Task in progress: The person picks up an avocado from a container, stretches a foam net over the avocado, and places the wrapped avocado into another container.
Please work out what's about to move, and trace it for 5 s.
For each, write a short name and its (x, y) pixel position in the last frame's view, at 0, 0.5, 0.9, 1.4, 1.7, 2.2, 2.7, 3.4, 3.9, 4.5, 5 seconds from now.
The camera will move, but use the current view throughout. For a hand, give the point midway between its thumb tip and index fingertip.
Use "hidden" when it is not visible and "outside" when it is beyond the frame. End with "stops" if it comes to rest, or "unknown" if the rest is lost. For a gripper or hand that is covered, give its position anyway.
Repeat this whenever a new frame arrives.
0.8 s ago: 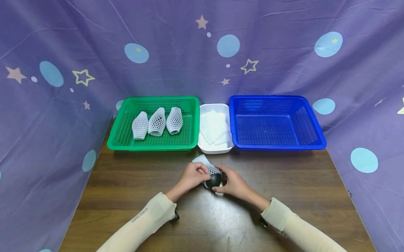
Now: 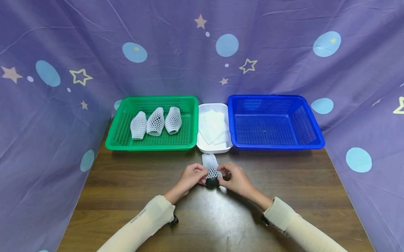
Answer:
dark green avocado: (213, 180) (213, 180) (215, 180) (215, 176) (216, 175) (217, 172) (215, 172) (216, 170) (217, 167) (219, 162) (219, 163)
white foam net: (211, 168) (212, 169) (213, 169) (214, 169) (215, 169) (216, 167) (214, 167) (215, 166) (217, 164) (219, 159) (219, 160)
left hand: (203, 173) (205, 173) (208, 178) (208, 176) (209, 176) (204, 166) (208, 167) (210, 166) (209, 167) (208, 161) (211, 160)
right hand: (213, 175) (211, 179) (213, 182) (214, 180) (214, 176) (216, 174) (214, 174) (215, 172) (217, 171) (220, 166) (219, 167)

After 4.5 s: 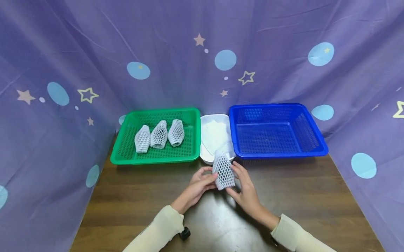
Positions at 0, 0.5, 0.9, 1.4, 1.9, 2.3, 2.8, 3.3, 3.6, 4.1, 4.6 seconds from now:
dark green avocado: (223, 173) (223, 173) (221, 170) (222, 169) (222, 171) (221, 169) (215, 162) (195, 146) (189, 144) (184, 140) (179, 133)
white foam net: (223, 170) (223, 171) (221, 167) (222, 167) (222, 169) (221, 167) (215, 160) (194, 144) (188, 143) (184, 139) (179, 132)
left hand: (212, 172) (215, 171) (213, 168) (213, 167) (215, 169) (213, 167) (208, 161) (187, 146) (182, 145) (176, 142) (172, 134)
right hand: (224, 177) (223, 178) (221, 172) (226, 163) (225, 164) (224, 162) (218, 156) (203, 149) (196, 147) stops

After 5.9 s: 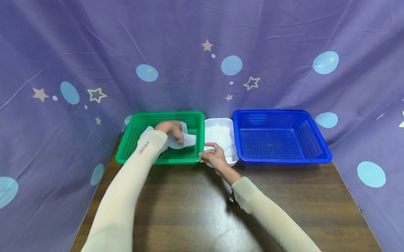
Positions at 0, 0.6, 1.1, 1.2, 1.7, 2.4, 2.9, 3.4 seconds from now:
dark green avocado: (179, 141) (181, 149) (178, 150) (178, 150) (179, 151) stops
white foam net: (181, 141) (182, 149) (180, 150) (180, 150) (181, 151) stops
left hand: (173, 137) (176, 145) (173, 146) (173, 147) (173, 150) stops

